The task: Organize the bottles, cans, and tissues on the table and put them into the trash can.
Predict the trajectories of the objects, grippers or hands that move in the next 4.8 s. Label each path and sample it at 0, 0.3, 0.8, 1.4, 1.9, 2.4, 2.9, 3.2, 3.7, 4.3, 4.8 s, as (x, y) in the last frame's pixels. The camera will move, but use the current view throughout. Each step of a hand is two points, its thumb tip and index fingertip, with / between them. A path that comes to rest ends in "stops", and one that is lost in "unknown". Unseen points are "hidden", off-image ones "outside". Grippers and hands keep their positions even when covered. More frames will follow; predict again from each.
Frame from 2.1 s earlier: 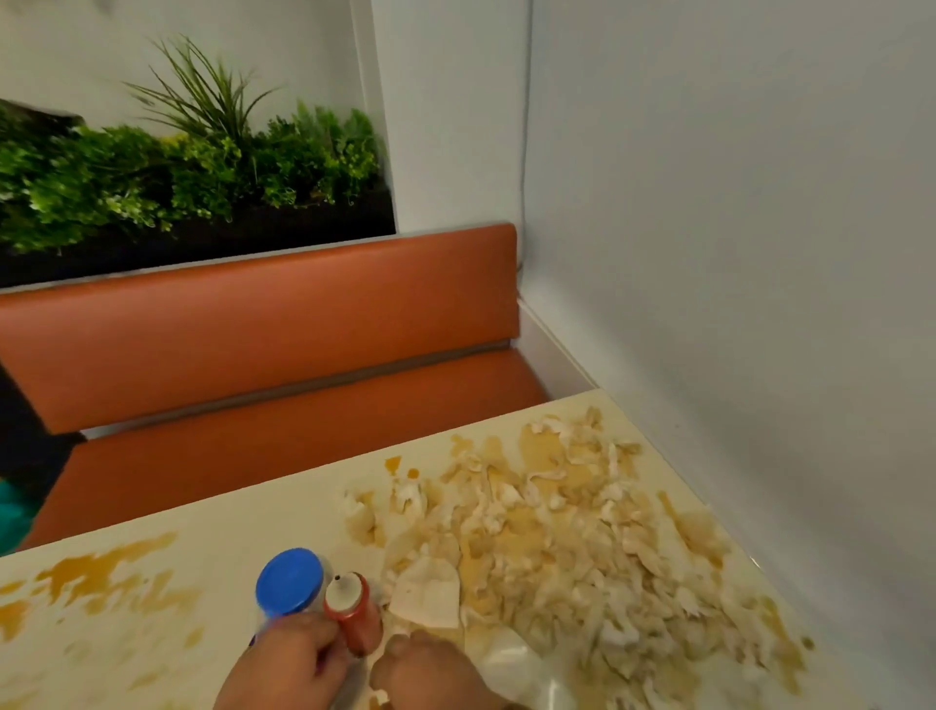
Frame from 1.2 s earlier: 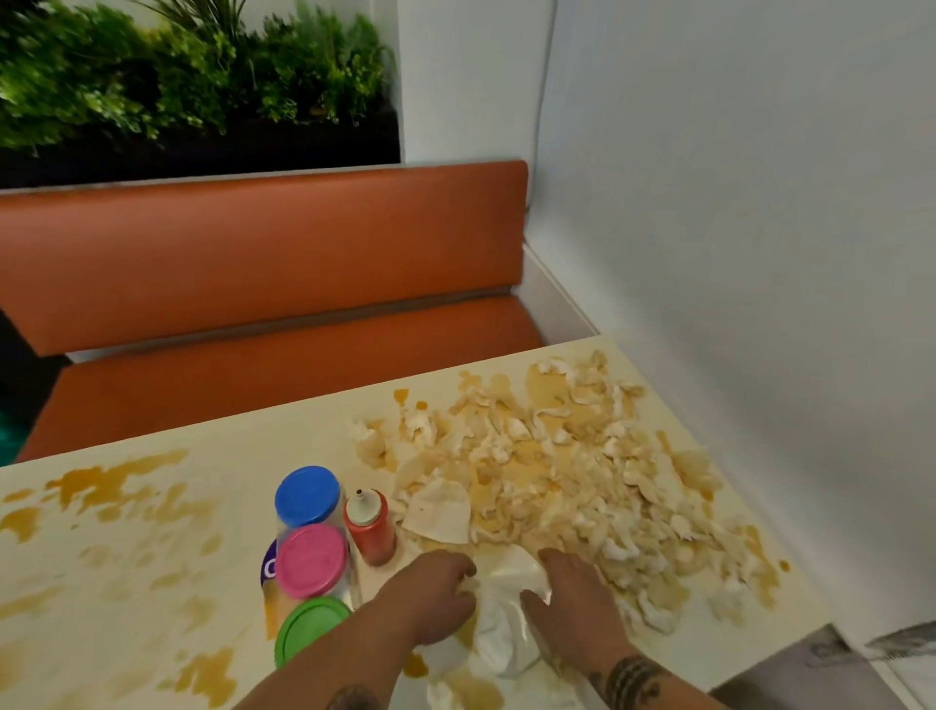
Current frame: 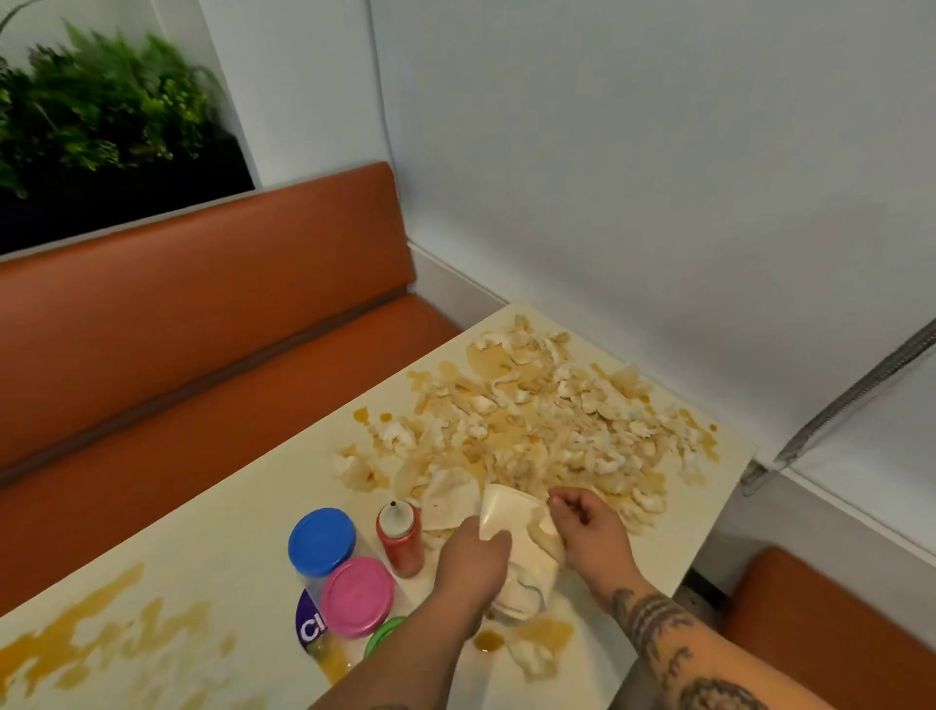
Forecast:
large flattened white paper cup: (522, 549) (401, 649) (443, 643) (413, 706) outside hidden hidden hidden hidden hidden hidden
small stained tissue scrap: (532, 659) (532, 659) (524, 663) (487, 646) outside hidden hidden hidden hidden hidden hidden
left hand: (497, 528)/(486, 520) (432, 568)/(424, 554) (448, 586)/(444, 570) (421, 611)/(413, 586) outside outside outside outside outside outside outside
right hand: (554, 500)/(549, 496) (552, 569)/(545, 562) (530, 674)/(527, 642) (502, 652)/(497, 624) outside outside outside outside outside outside outside

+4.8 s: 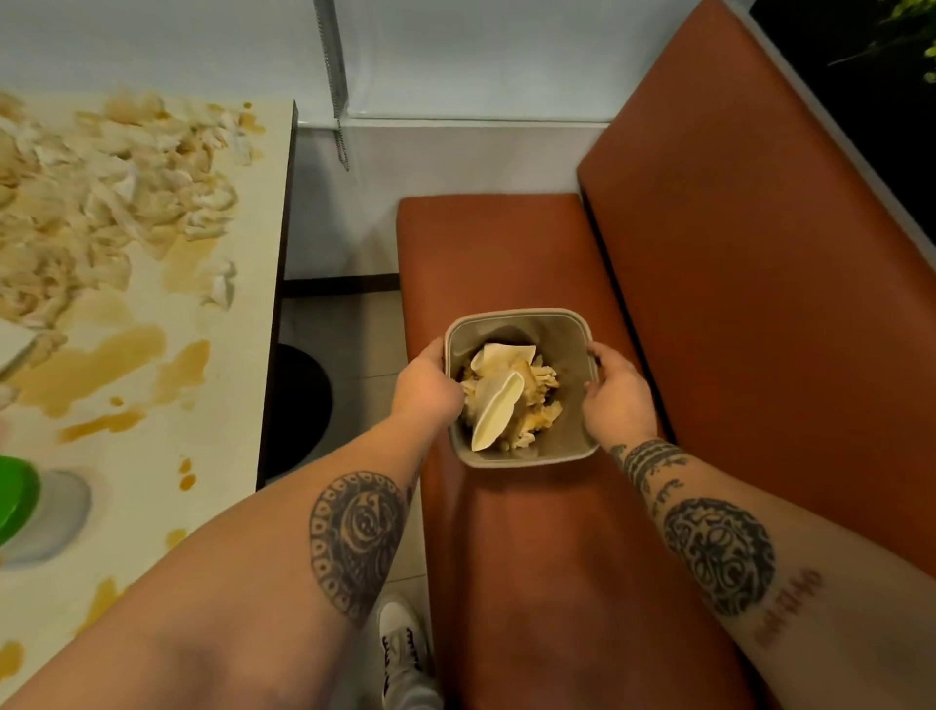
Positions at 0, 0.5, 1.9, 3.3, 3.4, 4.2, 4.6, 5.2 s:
gray plastic trash can: (522, 388) (523, 347) (519, 331) stops
wad of soggy tissue scraps: (209, 220) (209, 220) (209, 220) (209, 220) (213, 203) (203, 240) (172, 243) (128, 209)
left hand: (450, 379)/(456, 341) (466, 382)/(442, 348) (120, 277)/(146, 278) (80, 241)/(106, 253) (65, 235)/(87, 247) (26, 266)/(71, 287) (3, 289)/(47, 310) (26, 265)/(54, 272)
right hand: (595, 385)/(590, 344) (584, 367)/(584, 328) (209, 284)/(200, 274) (141, 214)/(115, 208) (184, 187)/(171, 178) (175, 203)/(178, 203) (126, 234)/(149, 243) (56, 154)/(107, 190)

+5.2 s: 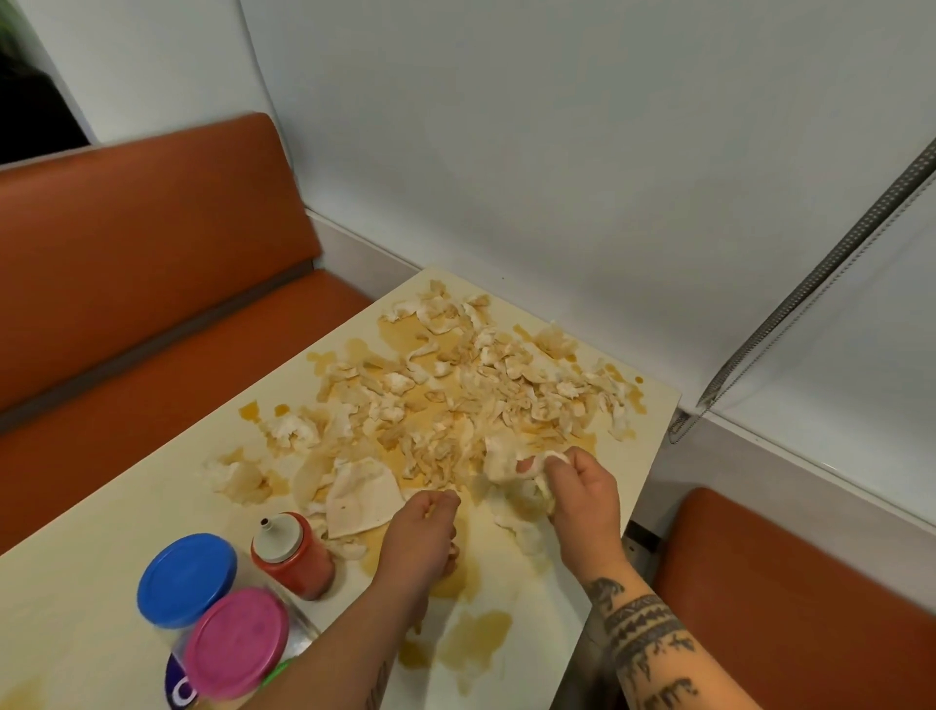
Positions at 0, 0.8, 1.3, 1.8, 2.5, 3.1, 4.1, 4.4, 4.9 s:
small flattened white paper cup: (361, 496) (361, 496) (361, 496) (361, 496) (361, 496) (361, 496) (361, 496) (353, 501) (395, 445)
wad of soggy tissue scraps: (538, 477) (585, 632) outside outside hidden hidden hidden hidden hidden
large wad of stained tissues: hidden (509, 457) (509, 457) (509, 457) (509, 457) (509, 457) (509, 457) (509, 457) (507, 479)
left hand: (453, 493)/(462, 503) (581, 604)/(599, 609) outside outside outside outside/(458, 684) (371, 502)/(381, 501) (368, 537)/(377, 523) (383, 455)/(362, 461)
right hand: (547, 458)/(555, 491) (606, 570)/(593, 562) outside outside outside outside (386, 470)/(383, 432) (358, 502)/(360, 465) (411, 422)/(424, 417)

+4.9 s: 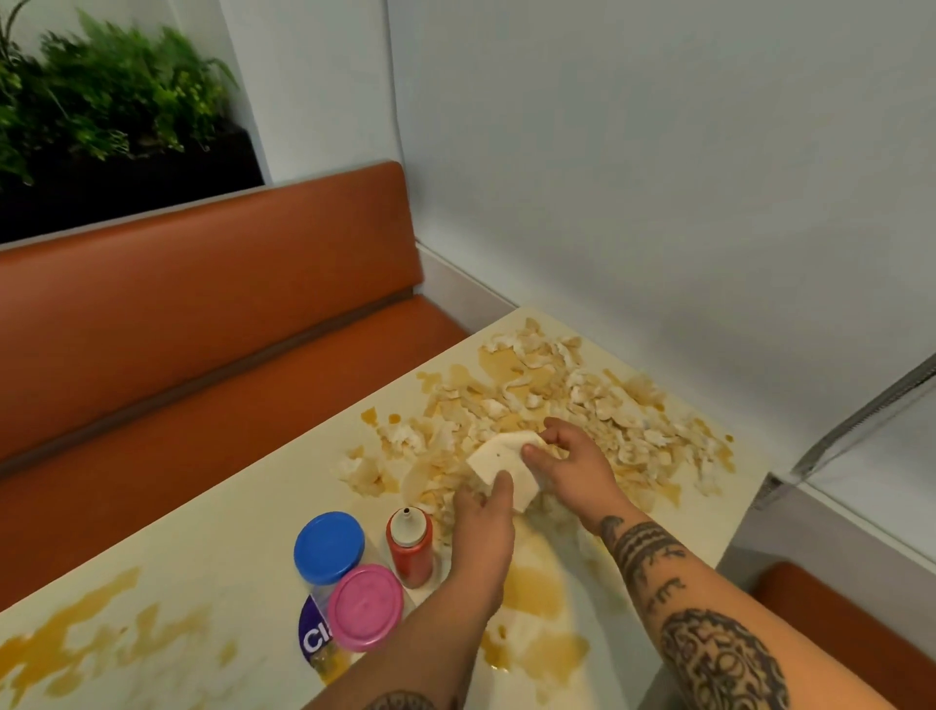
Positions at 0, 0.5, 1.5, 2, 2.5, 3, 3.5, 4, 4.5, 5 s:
small flattened white paper cup: (507, 464) (507, 486) (515, 524) (525, 525) (587, 577) outside outside outside outside hidden
large wad of stained tissues: (594, 514) (589, 535) (589, 485) (631, 500) (712, 621) outside outside hidden hidden hidden
left hand: (503, 472)/(478, 474) (494, 480)/(492, 468) (504, 508)/(499, 496) (513, 511)/(507, 499) (579, 566)/(573, 547) outside outside outside (474, 609)/(497, 594) (327, 455)/(335, 443)
right hand: (523, 447)/(533, 444) (598, 542)/(600, 543) (582, 483)/(601, 475) (641, 467)/(643, 472) (761, 586)/(737, 576) outside outside outside outside/(625, 692) (495, 504)/(484, 494)

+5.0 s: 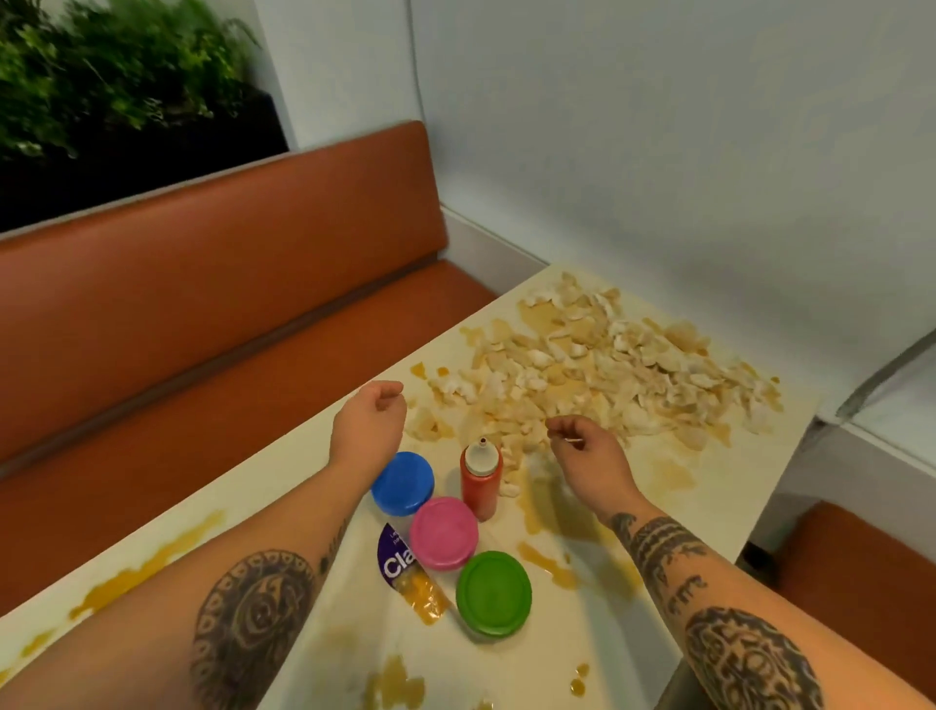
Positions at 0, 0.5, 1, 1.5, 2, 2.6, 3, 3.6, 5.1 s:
bunch of crumpled white and stained tissues: (423, 423) (424, 419) (414, 409) (403, 399) (419, 395) (407, 389) (382, 394) (359, 403) outside
clump of wet brownish tissues: (505, 388) (505, 388) (505, 388) (505, 388) (505, 388) (499, 358) (503, 373) (660, 432) outside
left hand: (398, 394)/(402, 384) (427, 419)/(420, 401) (407, 413)/(415, 409) (405, 389)/(400, 383) (414, 360)/(417, 383) (397, 367)/(389, 374) (406, 394)/(386, 377) (385, 395)/(381, 382) outside
right hand: (556, 435)/(545, 425) (496, 452)/(497, 435) (521, 416)/(503, 402) (453, 385)/(456, 369) (426, 375)/(423, 371) (502, 358)/(496, 346) (517, 357)/(500, 361) (646, 409)/(649, 383) outside

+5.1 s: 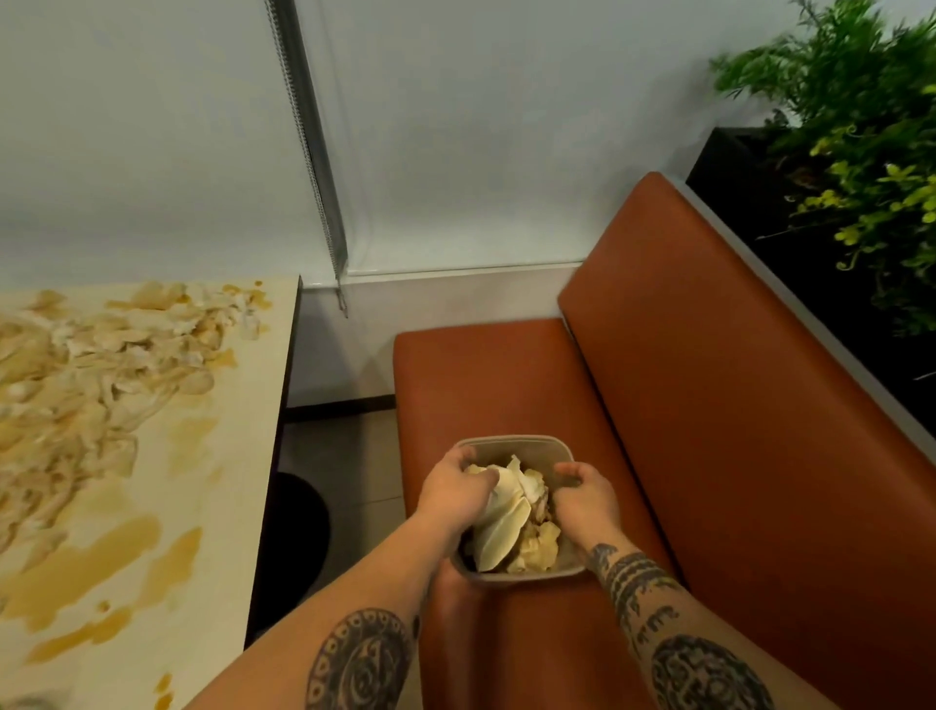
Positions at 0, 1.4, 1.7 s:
left hand: (490, 472)/(475, 448) outside outside
right hand: (563, 496)/(553, 466) (21, 563)/outside outside

